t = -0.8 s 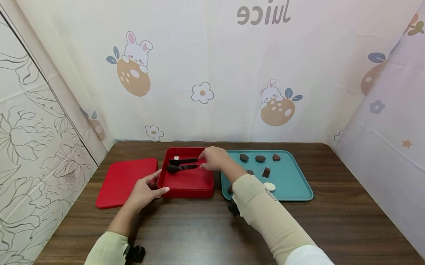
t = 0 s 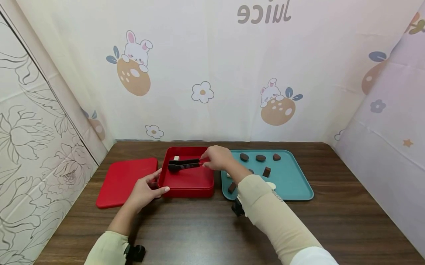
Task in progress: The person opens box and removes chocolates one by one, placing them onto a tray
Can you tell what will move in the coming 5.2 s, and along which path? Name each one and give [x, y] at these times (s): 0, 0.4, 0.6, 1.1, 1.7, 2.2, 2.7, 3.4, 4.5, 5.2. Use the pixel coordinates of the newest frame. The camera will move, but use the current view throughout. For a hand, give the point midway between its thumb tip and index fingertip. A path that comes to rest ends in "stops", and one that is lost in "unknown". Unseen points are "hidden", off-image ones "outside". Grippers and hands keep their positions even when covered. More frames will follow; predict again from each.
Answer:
black kitchen tongs: [189, 164] [192, 164] [194, 164] [202, 162] [217, 162] [234, 163] [256, 165] [279, 170] [306, 178] [309, 180]
right hand: [208, 164] [213, 165] [215, 166] [223, 167] [240, 168] [256, 171] [279, 175] [302, 181] [330, 189] [334, 191]

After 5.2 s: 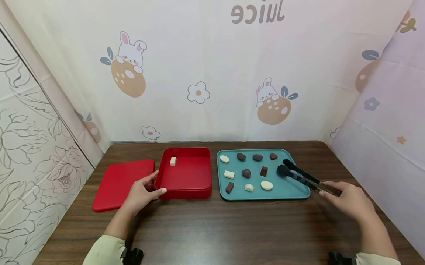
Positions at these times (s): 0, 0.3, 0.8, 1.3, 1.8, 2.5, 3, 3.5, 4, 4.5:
black kitchen tongs: [305, 178] [304, 172] [287, 169] [259, 166] [240, 163] [222, 163] [205, 162] [199, 160] [192, 160] [189, 158]
right hand: [330, 189] [327, 184] [309, 183] [282, 178] [262, 174] [244, 173] [227, 170] [219, 166] [212, 161] [209, 156]

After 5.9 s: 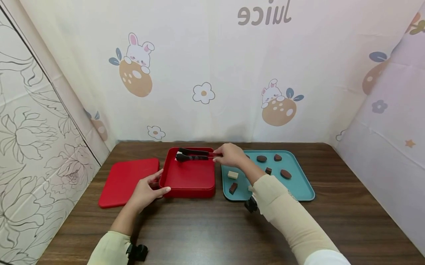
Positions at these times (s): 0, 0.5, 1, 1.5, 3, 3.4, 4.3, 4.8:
black kitchen tongs: [198, 155] [205, 154] [214, 156] [229, 158] [291, 170] [307, 179] [325, 191] [328, 190]
rectangular white chocolate: [178, 155] [182, 152] [189, 152] [202, 153] [256, 160] [271, 172] [290, 185] [292, 186]
right hand: [219, 158] [227, 159] [238, 161] [254, 164] [316, 177] [334, 188] [354, 198] [357, 198]

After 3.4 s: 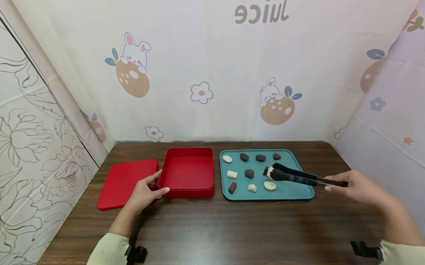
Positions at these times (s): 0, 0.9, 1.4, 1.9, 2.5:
black kitchen tongs: [306, 177] [324, 190] [327, 188] [322, 181] hidden
rectangular white chocolate: [270, 171] [289, 184] stops
right hand: [333, 186] [353, 196] [356, 196] [349, 194] unknown

